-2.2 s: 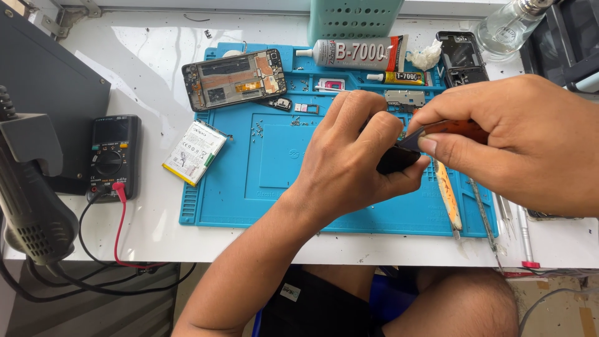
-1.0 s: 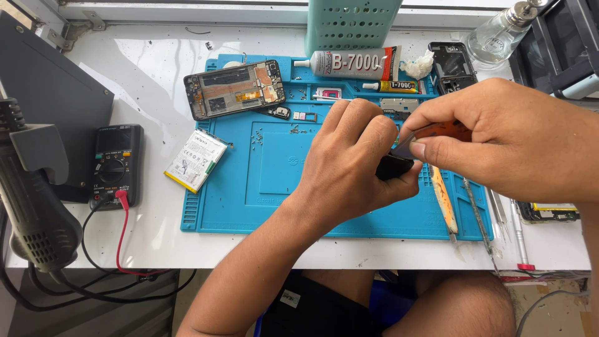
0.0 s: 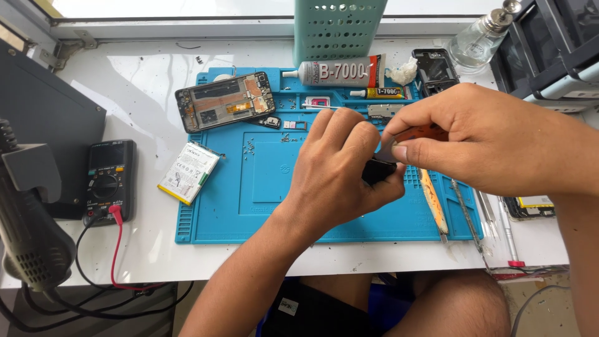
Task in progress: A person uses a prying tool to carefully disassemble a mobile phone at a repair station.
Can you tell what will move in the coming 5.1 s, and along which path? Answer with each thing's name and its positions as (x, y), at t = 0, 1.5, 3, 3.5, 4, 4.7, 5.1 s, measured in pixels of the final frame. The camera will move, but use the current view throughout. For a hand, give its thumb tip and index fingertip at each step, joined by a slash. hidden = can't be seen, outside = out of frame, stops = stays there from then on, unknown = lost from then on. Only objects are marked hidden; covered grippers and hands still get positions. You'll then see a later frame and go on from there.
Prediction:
orange-handled metal pry blade: (417, 137) (445, 183) stops
translucent plastic pry card: hidden (434, 128) hidden (467, 129) (463, 159) (453, 163) (448, 166)
right hand: (396, 151)/(387, 173) (517, 167)/(514, 165) (423, 145)/(411, 101) (444, 129)/(443, 139) (457, 156)/(439, 153) (449, 160)/(428, 147) (448, 168)/(452, 141)

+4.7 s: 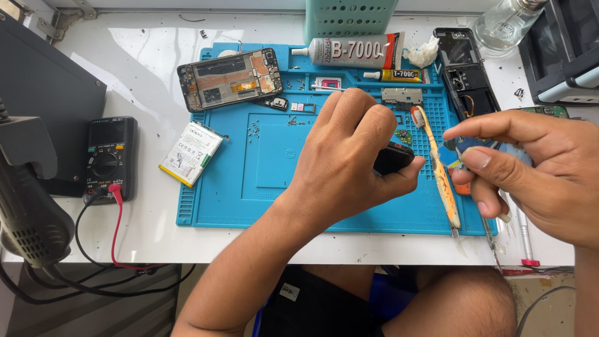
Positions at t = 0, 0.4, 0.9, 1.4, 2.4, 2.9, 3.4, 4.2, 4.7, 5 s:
black mobile phone: (388, 158) (389, 158) (389, 159) (389, 162) (394, 182) (398, 175) (388, 160) (382, 164) (384, 168) (384, 169)
orange-handled metal pry blade: (461, 183) (461, 183) (461, 183) (461, 183) (461, 183) (461, 183) (462, 174) (484, 162) (460, 178) (416, 175)
translucent plastic pry card: (489, 153) (487, 155) (470, 160) (441, 148) (467, 212) (487, 143) (440, 129) stops
left hand: (417, 155)/(378, 137) (417, 155)/(379, 136) (421, 158)/(379, 138) (410, 151)/(375, 144) (428, 179)/(382, 166) (430, 175)/(385, 160) (426, 174)/(375, 146) (422, 175)/(366, 153) (420, 175)/(366, 159) (414, 171)/(367, 160)
right hand: (472, 150)/(448, 135) (470, 159)/(477, 130) (451, 158)/(441, 148) (420, 143)/(420, 147) (454, 211)/(455, 193) (487, 146)/(482, 139) (463, 159)/(478, 169) (479, 171)/(493, 192) (452, 189)/(460, 169) (430, 182)/(422, 167)

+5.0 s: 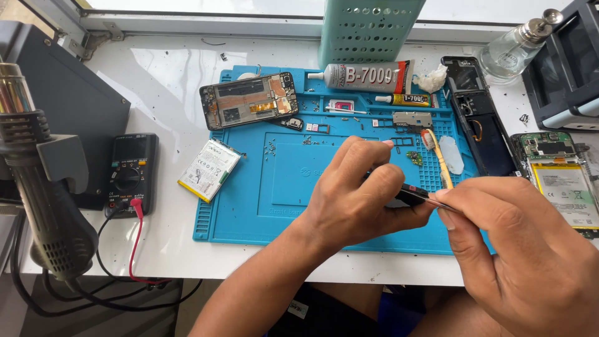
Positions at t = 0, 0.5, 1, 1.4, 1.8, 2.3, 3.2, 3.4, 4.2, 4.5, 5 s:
black mobile phone: (405, 195) (398, 195) (397, 193) (405, 192) (407, 193) (410, 192) (418, 193) (413, 189) (412, 194) (413, 194) (407, 194)
orange-handled metal pry blade: (447, 207) (386, 208) (374, 200) (401, 205) (419, 194) (444, 175) (474, 168) (485, 177) (454, 175) (466, 172) (504, 172)
left hand: (434, 197)/(389, 185) (433, 197)/(391, 184) (432, 195)/(390, 181) (432, 192)/(393, 179) (431, 194)/(394, 180) (437, 198)/(399, 176) (442, 193)/(402, 183) (439, 186)/(397, 182) (429, 184)/(404, 177) (426, 183)/(407, 177) (425, 187)/(402, 177)
right hand: (452, 209)/(444, 195) (446, 218)/(429, 215) (443, 230)/(435, 205) (446, 213)/(437, 185) (448, 200)/(431, 181) (449, 188)/(433, 192) (449, 176)/(434, 190) (446, 182)/(431, 189) (427, 176)/(430, 187) (431, 175)/(435, 189) (436, 177)/(435, 199)

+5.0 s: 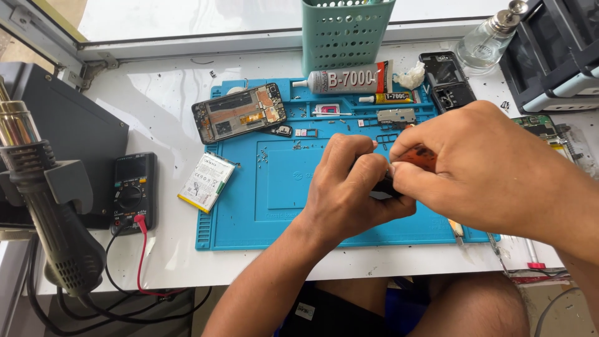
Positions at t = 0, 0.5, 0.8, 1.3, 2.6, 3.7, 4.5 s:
orange-handled metal pry blade: hidden (503, 155) hidden hidden hidden (514, 162) (507, 167)
left hand: (401, 180)/(376, 172) (401, 182)/(377, 172) (403, 184)/(378, 172) (402, 183)/(378, 173) (417, 185)/(386, 174) (424, 190)/(387, 174) (421, 184)/(387, 175)
right hand: (407, 169)/(410, 190) (403, 170)/(409, 194) (409, 169)/(432, 194) (401, 171)/(416, 200) (407, 170)/(412, 195) (406, 168)/(412, 191) (471, 173)/(471, 167)

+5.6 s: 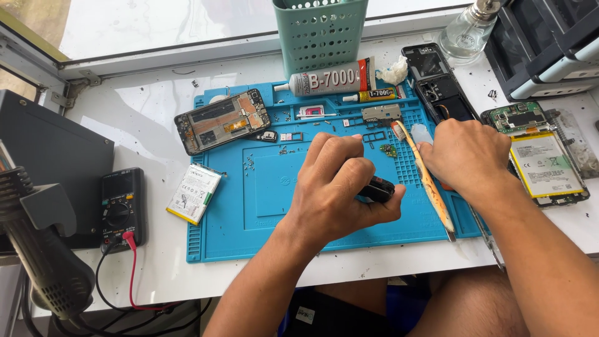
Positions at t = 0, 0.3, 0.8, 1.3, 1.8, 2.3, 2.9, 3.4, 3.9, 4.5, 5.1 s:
translucent plastic pry card: (422, 137) (422, 135) (431, 118) (437, 173) (454, 204) (409, 205) (404, 207) (423, 217) (413, 215) (414, 225) (412, 234)
left hand: (401, 185)/(366, 176) (401, 185)/(366, 177) (402, 183)/(366, 174) (405, 182)/(366, 175) (391, 180)/(366, 174) (398, 182)/(366, 174) (392, 180)/(365, 175) (406, 185)/(364, 176) (405, 210)/(368, 172) (400, 231)/(371, 171) (401, 197)/(371, 171)
right hand: (423, 143)/(447, 153) (423, 144)/(445, 157) (426, 126)/(434, 135) (435, 177)/(428, 158) (429, 192)/(427, 179) (416, 192)/(413, 187) (419, 186)/(415, 199) (410, 193)/(407, 190) (412, 196)/(411, 189) (399, 204)/(396, 197) (400, 208)/(388, 205)

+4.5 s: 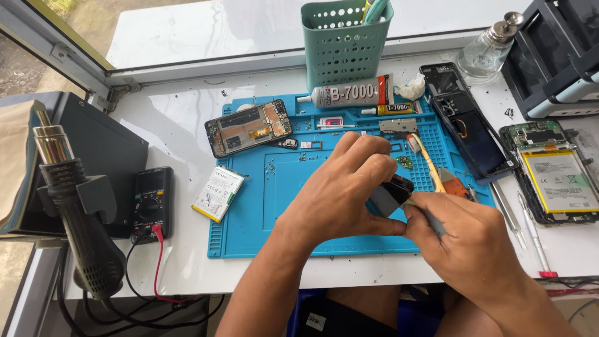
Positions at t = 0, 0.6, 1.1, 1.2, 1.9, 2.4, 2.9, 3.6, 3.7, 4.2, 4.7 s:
translucent plastic pry card: (429, 218) (426, 228) (416, 233) (403, 239) (399, 250) (397, 251) hidden hidden hidden (407, 252) (440, 141)
left hand: (414, 233)/(389, 177) (416, 201)/(389, 176) (412, 197)/(391, 179) (409, 197)/(388, 180) (407, 205)/(389, 186) (410, 207)/(389, 190) (403, 203)/(390, 186) (400, 205)/(392, 191) (405, 206)/(392, 191) (407, 203)/(393, 190) (393, 206)/(391, 187)
right hand: (414, 211)/(411, 204) (415, 215)/(403, 212) (404, 227)/(416, 240) (396, 231)/(406, 241) (391, 241)/(389, 240) (390, 241)/(391, 244) (391, 243)/(391, 248) (386, 244)/(392, 249) (386, 243)/(392, 247) (397, 242)/(410, 253) (449, 150)/(447, 131)

